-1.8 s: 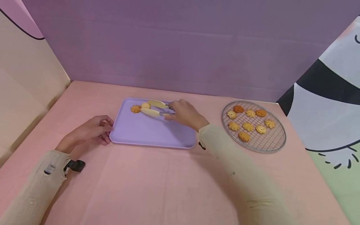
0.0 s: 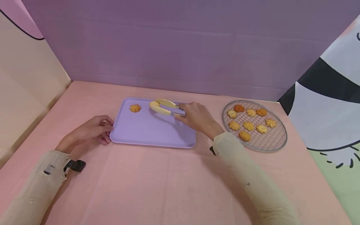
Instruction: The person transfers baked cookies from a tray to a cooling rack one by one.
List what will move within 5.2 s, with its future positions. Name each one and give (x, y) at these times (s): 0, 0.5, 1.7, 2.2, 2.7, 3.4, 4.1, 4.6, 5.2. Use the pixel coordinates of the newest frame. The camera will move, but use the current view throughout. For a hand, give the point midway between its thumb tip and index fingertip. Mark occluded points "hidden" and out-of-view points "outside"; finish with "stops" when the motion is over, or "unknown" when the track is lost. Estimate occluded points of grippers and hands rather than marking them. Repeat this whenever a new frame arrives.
yellow-tipped metal tongs: (173, 109) (180, 112) (202, 122) (220, 131) (244, 143) (268, 150) (282, 156) (284, 157) (287, 161)
smooth pale round cookie: (154, 104) (160, 105) (178, 113) (195, 118) (217, 125) (245, 130) (259, 136) (260, 139) (262, 142)
right hand: (183, 113) (191, 115) (213, 125) (230, 136) (252, 148) (276, 155) (288, 160) (290, 161) (295, 164)

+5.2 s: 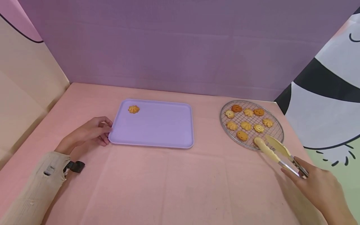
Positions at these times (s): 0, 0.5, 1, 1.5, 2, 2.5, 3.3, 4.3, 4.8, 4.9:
yellow-tipped metal tongs: (284, 159) (280, 156) (266, 150) (251, 143) (227, 136) (203, 132) (176, 126) (154, 118) (151, 115) (151, 115)
right hand: (292, 162) (286, 160) (273, 152) (259, 146) (236, 139) (214, 134) (186, 127) (166, 123) (162, 118) (162, 118)

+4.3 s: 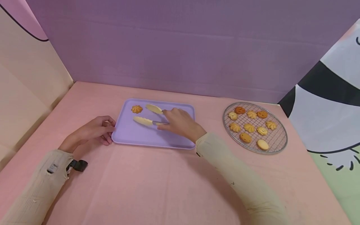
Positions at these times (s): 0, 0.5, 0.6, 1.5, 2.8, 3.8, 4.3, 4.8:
yellow-tipped metal tongs: (157, 118) (154, 115) (154, 115) (159, 112) (181, 121) (201, 130) (212, 136) (232, 143)
golden ridged flower-shaped cookie: (137, 109) (136, 109) (137, 108) (141, 106) (157, 110) (174, 116) (185, 121) (206, 124)
right hand: (169, 123) (165, 119) (165, 119) (170, 116) (193, 124) (211, 134) (221, 139) (240, 147)

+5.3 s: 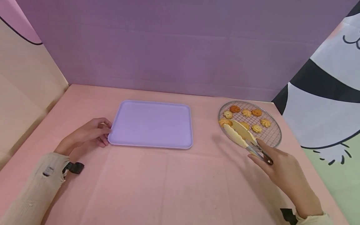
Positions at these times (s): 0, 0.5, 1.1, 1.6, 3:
yellow-tipped metal tongs: (251, 144) (277, 144) (288, 149) (288, 152) (265, 150)
golden ridged flower-shaped cookie: (226, 122) (258, 123) (271, 128) (272, 133) (268, 137)
right hand: (257, 148) (281, 148) (293, 154) (293, 156) (275, 152)

